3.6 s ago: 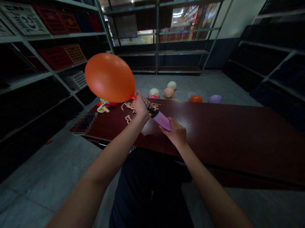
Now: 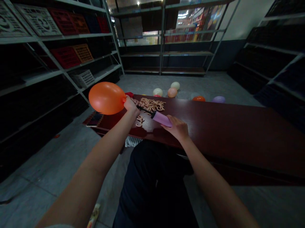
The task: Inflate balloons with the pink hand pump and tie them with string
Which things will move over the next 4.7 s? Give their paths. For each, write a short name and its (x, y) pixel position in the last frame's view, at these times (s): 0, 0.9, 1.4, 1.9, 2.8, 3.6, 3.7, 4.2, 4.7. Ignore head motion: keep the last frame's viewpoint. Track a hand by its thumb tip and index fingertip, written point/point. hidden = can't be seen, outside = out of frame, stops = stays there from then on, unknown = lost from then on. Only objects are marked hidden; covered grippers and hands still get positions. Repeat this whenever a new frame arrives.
orange balloon: (107, 98) (117, 89) (116, 98) (87, 96) (120, 96) (92, 69) (102, 61) (119, 91) (84, 93)
pink hand pump: (159, 117) (164, 115) (160, 116) (158, 119) (161, 115) (164, 114) (166, 113) (163, 114) (157, 118)
left hand: (127, 93)/(131, 101) (143, 91)/(146, 98) (138, 95)/(140, 101) (116, 89)/(119, 96) (143, 93)/(145, 99) (126, 73)/(132, 86) (135, 73)/(140, 85) (144, 90)/(147, 98) (116, 88)/(119, 96)
right hand: (163, 124)/(167, 117) (167, 121)/(171, 115) (164, 123)/(168, 117) (163, 125)/(167, 118) (165, 122)/(169, 116) (166, 121)/(172, 115) (167, 120)/(173, 114) (165, 121)/(170, 115) (163, 125)/(166, 118)

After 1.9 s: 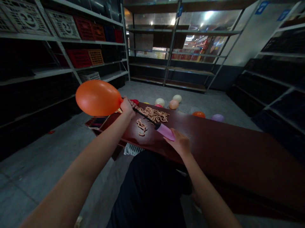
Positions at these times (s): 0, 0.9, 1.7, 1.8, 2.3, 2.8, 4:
orange balloon: (98, 98) (129, 102) (110, 75) (120, 69) (129, 97) (96, 95) (111, 100)
pink hand pump: (162, 129) (165, 126) (169, 125) (171, 125) (167, 125) (161, 129) (162, 129)
left hand: (126, 95)/(128, 102) (150, 102)/(152, 109) (138, 82)/(142, 95) (147, 83)/(150, 96) (152, 100)/(154, 108) (126, 94)/(128, 102) (136, 99)/(138, 107)
right hand: (166, 136)/(170, 130) (167, 133)/(172, 128) (169, 132)/(175, 127) (170, 131)/(176, 127) (168, 133)/(173, 128) (165, 136)/(169, 129) (165, 136)/(170, 129)

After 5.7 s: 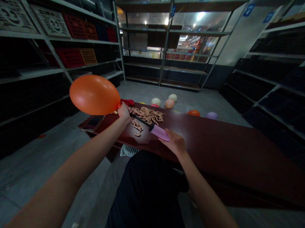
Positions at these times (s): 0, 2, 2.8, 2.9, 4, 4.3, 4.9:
orange balloon: (95, 95) (104, 98) (106, 96) (106, 96) (127, 90) (114, 107) (95, 102)
pink hand pump: (156, 130) (161, 126) (158, 127) (157, 128) (163, 125) stops
left hand: (124, 102)/(125, 107) (134, 95)/(137, 103) unknown
right hand: (160, 137)/(164, 130) (164, 133)/(169, 127) stops

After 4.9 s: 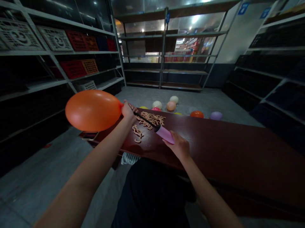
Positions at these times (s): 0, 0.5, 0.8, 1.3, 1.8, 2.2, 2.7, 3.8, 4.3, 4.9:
orange balloon: (93, 111) (128, 88) (112, 90) (82, 95) (116, 91) (128, 93) (98, 108) (128, 86) (92, 116) (105, 98)
left hand: (125, 99)/(129, 107) (149, 107)/(152, 114) unknown

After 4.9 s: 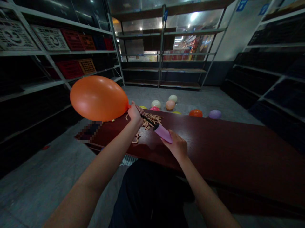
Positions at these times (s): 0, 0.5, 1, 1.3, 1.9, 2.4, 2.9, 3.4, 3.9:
orange balloon: (99, 99) (119, 98) (85, 109) (84, 107) (129, 86) (98, 116) (80, 78) (126, 100) hidden
pink hand pump: (161, 131) (158, 131) (154, 134) (157, 133) (162, 130) (156, 134) (159, 133) (165, 129) (157, 132)
left hand: (133, 100)/(136, 108) (144, 108)/(143, 116) (119, 108)/(119, 113) (118, 102)/(120, 109) (148, 108)/(149, 115) (130, 109)/(130, 115) (121, 98)/(122, 106) (152, 104)/(154, 112) unknown

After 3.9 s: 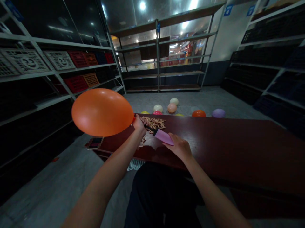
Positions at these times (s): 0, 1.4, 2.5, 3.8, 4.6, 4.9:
orange balloon: hidden (120, 102) (116, 100) (78, 100) (122, 95) (100, 122)
pink hand pump: (161, 135) (161, 133) (167, 132) (162, 134) (163, 133) (160, 135)

